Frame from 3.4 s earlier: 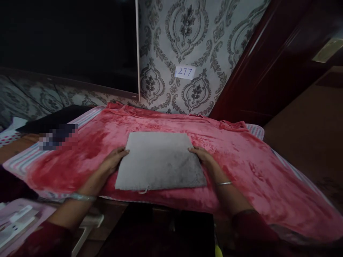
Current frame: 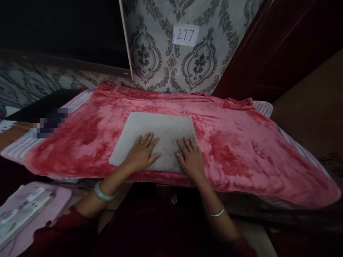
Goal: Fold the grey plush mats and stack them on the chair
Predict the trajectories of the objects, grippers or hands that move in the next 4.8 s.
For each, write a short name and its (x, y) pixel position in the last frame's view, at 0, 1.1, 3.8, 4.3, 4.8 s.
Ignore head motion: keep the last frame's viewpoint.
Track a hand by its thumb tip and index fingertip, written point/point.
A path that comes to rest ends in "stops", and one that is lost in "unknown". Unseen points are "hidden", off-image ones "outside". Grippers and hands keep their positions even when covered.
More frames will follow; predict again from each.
folded grey plush mat: (158, 141) (157, 141) (176, 133) (201, 135) hidden
left hand: (157, 154)/(157, 139) (134, 131)/(131, 127) unknown
right hand: (178, 154)/(177, 142) (189, 130)/(187, 126) (200, 145)/(213, 135) (211, 143)/(228, 130) unknown

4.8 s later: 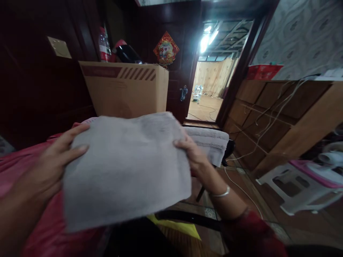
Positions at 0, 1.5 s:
folded grey plush mat: (129, 168) (201, 141)
left hand: (104, 136)/(98, 120) (195, 143)/(195, 124)
right hand: (174, 145)/(173, 123) (205, 140)/(206, 123)

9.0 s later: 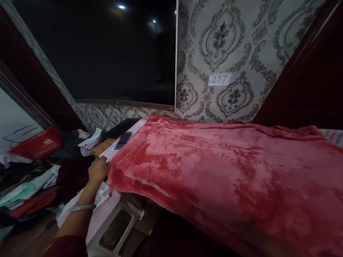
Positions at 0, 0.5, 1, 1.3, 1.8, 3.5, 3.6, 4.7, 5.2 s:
pink-red fleece blanket: (220, 171) (207, 160) (199, 151) (195, 146) (194, 146) (223, 142) (223, 142) (226, 148) (218, 145)
striped sheet: (110, 153) (109, 152) (109, 152) (109, 152) (109, 152) outside outside outside outside
left hand: (110, 161)/(109, 162) (160, 134)/(161, 135) (160, 120)/(156, 113) (159, 119)/(156, 115) (175, 118)/(175, 119) (255, 183)/(255, 181) (264, 200)/(269, 196) (289, 204)/(292, 210) (249, 144)/(246, 138)

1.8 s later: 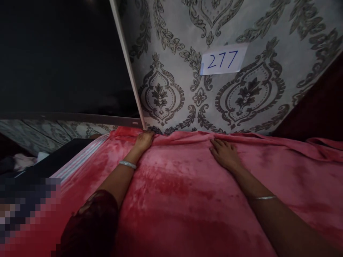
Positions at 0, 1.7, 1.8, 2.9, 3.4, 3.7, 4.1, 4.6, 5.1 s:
pink-red fleece blanket: (188, 193) (270, 235) (270, 235) outside (236, 200) (245, 189) (225, 185) (227, 184) (240, 185)
striped sheet: (80, 158) hidden hidden outside stops

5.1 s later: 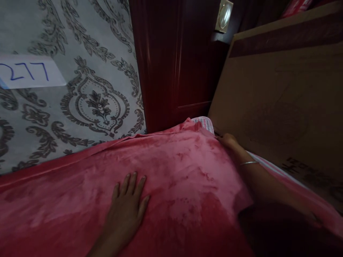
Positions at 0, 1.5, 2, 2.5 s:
pink-red fleece blanket: (123, 200) (111, 244) stops
left hand: (146, 195)/(144, 178) (141, 221)/(137, 193) outside outside

